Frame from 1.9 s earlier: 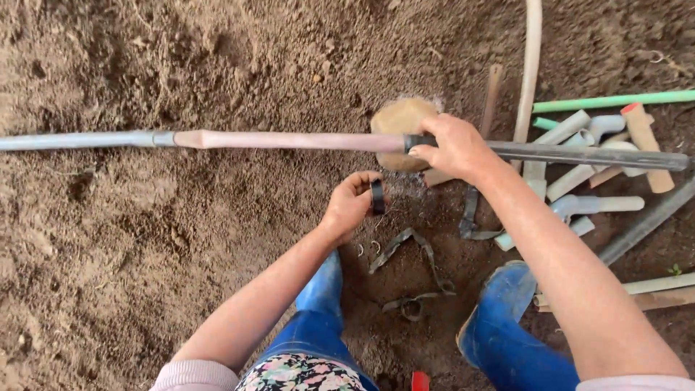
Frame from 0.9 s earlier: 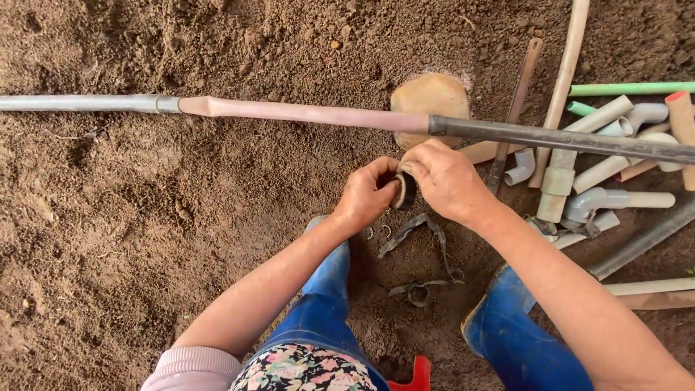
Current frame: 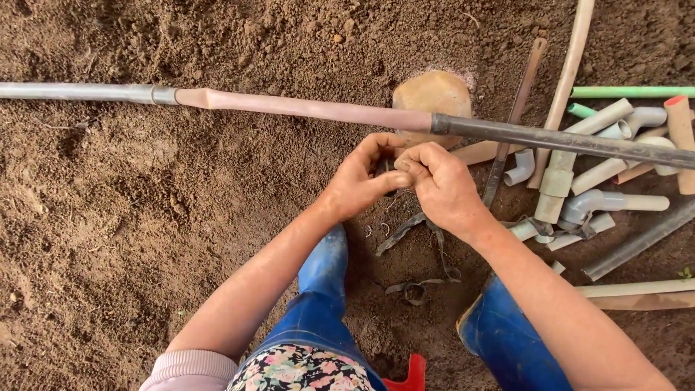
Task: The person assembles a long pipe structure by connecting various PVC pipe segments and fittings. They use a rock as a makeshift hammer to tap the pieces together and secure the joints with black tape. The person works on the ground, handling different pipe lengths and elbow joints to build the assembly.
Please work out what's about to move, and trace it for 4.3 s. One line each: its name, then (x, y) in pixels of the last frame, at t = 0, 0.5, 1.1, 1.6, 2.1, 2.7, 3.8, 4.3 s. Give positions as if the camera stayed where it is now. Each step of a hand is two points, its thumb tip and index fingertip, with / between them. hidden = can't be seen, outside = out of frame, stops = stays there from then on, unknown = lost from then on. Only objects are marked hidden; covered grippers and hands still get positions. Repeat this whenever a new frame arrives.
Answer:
long grey and pink pipe assembly: (352, 113) (352, 113) (352, 113) (352, 113) (346, 127) (334, 157) (346, 140) (346, 142)
black tape roll: (389, 177) (399, 183) (395, 188) (394, 205) (386, 200) (404, 192) (402, 205) (403, 209)
left hand: (412, 181)/(406, 142) (418, 193)/(405, 149) (400, 165)/(405, 168) (398, 187)/(403, 187) (389, 180)/(393, 178) (415, 168)/(416, 173) (417, 198)/(403, 189) (428, 210)/(403, 199)
right hand: (405, 158)/(405, 168) (407, 153)/(408, 157) (420, 135)/(413, 148) (446, 130)/(459, 106) (432, 148)/(435, 129) (421, 183)/(421, 154) (428, 166)/(421, 156) (426, 175)/(420, 157)

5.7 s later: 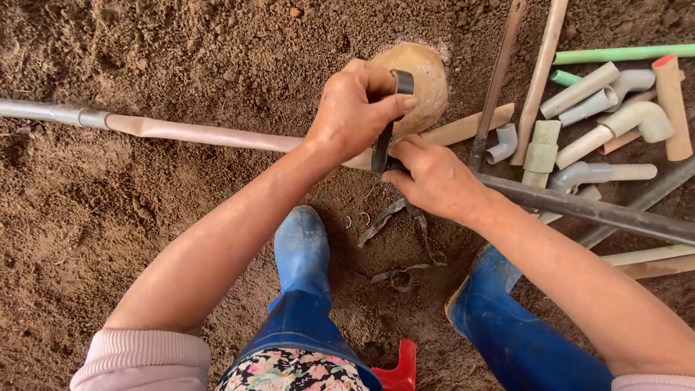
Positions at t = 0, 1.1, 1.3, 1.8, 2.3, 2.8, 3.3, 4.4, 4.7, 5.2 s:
long grey and pink pipe assembly: (289, 144) (299, 141) (296, 138) (299, 135) (297, 134) (287, 131) (289, 133) (289, 124) (294, 121) (295, 129)
black tape roll: (399, 85) (377, 138) (382, 168) (383, 184) (380, 188) (371, 186) (370, 188) hidden hidden (350, 186)
left hand: (404, 104)/(392, 107) (390, 186)/(363, 156) (395, 174)/(380, 147) (387, 163)/(386, 168) (382, 162)/(386, 169) (374, 161)/(379, 174) (367, 159)/(377, 168) (367, 151)/(365, 171) (424, 201)/(416, 213) (350, 149)/(352, 157)
right hand: (394, 179)/(390, 158) (395, 164)/(390, 145) (391, 162)/(390, 150) (385, 156)/(384, 140) (381, 149)/(378, 139) (374, 150)/(376, 131) (379, 145)/(378, 131) (380, 147)/(379, 123) (378, 149)/(382, 116) (395, 159)/(387, 141)

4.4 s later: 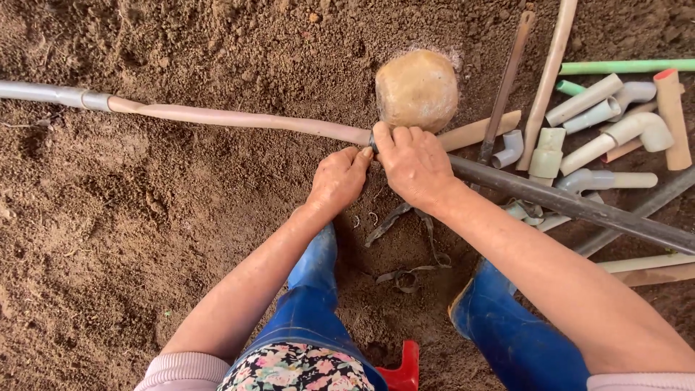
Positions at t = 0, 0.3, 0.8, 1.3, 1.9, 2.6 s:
long grey and pink pipe assembly: (293, 124) (298, 120) (299, 129) (282, 131) (645, 370) (645, 370)
black tape roll: hidden hidden (352, 186) (404, 177) outside hidden
left hand: (369, 151)/(368, 171) (424, 198)/(417, 211) (352, 149)/(354, 157) (377, 140)/(408, 132) outside (688, 376)/outside
right hand: (382, 147)/(382, 124) (380, 149)/(385, 117) (397, 160)/(390, 142) (431, 216)/(432, 192) outside (621, 285)/(609, 260)

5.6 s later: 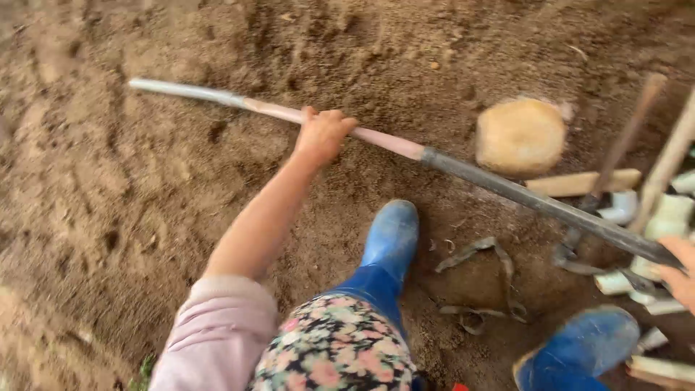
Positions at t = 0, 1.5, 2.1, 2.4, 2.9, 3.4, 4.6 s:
long grey and pink pipe assembly: (375, 137) (252, 109) (303, 123) (301, 120) (309, 123) (307, 125) (284, 121)
pale green straight pipe coupling: (667, 226) (667, 226) (653, 266) (646, 265) outside outside outside
left hand: (335, 133)/(348, 128) (324, 126)/(327, 116) (413, 170)/(425, 130) (406, 157)/(420, 134) (410, 159)/(413, 128) (411, 162)/(413, 135) (415, 158)/(425, 134)
right hand: (655, 270)/(653, 243) outside (630, 286)/(677, 259) (618, 281)/(670, 258) outside outside (635, 264)/(631, 247)

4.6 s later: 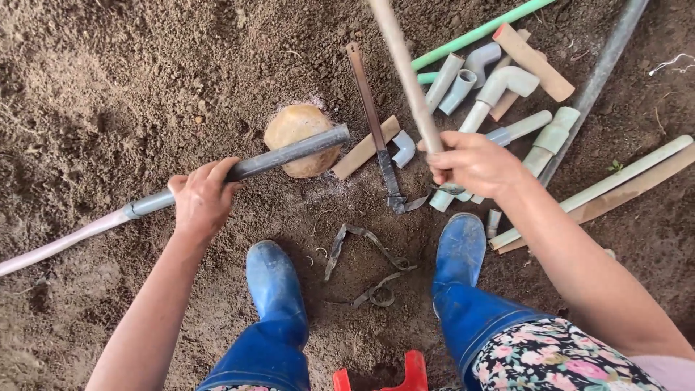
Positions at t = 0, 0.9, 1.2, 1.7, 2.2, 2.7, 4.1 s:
long grey and pink pipe assembly: (71, 239) (71, 231) (71, 230) (63, 232) (61, 237) (68, 236) (102, 232)
beige flexible hose piece: (402, 60) (484, 129) (464, 117) (433, 101) (400, 111) (389, 123) (381, 110)
pale green straight pipe coupling: (552, 139) (552, 139) (552, 139) (552, 139) (552, 139) (552, 139) (571, 140)
left hand: (241, 182)/(234, 156) (255, 172)/(260, 154) (254, 171)/(259, 153) (251, 170)/(256, 152) (249, 173)/(253, 153) (255, 174)/(253, 153) (248, 171)/(247, 150)
right hand: (431, 162)/(426, 150) (510, 141)/(501, 122) (484, 129)/(476, 112) (448, 103)/(443, 101) (373, 120)/(381, 126) (345, 131)/(363, 140) (566, 159)/(588, 143)

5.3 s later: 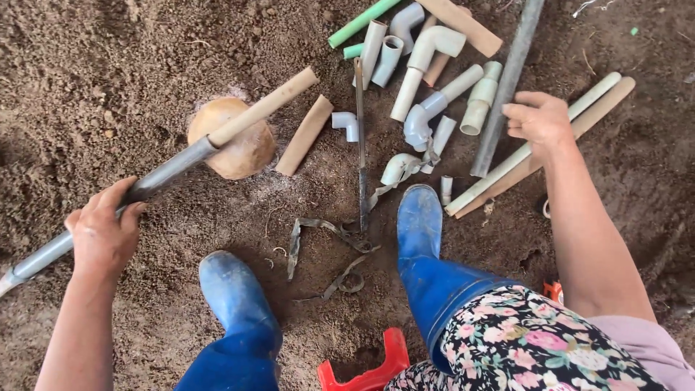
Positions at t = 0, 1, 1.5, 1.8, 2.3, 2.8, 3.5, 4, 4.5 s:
long grey and pink pipe assembly: (9, 282) outside outside stops
beige flexible hose piece: (264, 108) (264, 114) (219, 111) stops
long brown pipe piece: (552, 146) (549, 153) (408, 70) (350, 70) (363, 69) (372, 16) hidden hidden hidden
left hand: (138, 201)/(132, 179) (145, 206)/(132, 182) (316, 218)/(291, 166) (296, 205)/(287, 181) (300, 218)/(290, 196) (288, 195)/(283, 167) (107, 238)/(79, 152) (152, 203)/(132, 159) (149, 244)/(131, 154)
right hand: (512, 110)/(517, 101) (542, 154)/(545, 154) (427, 82)/(428, 64) (341, 127)/(343, 109) (304, 184)/(300, 171) (275, 192)/(270, 174) unknown

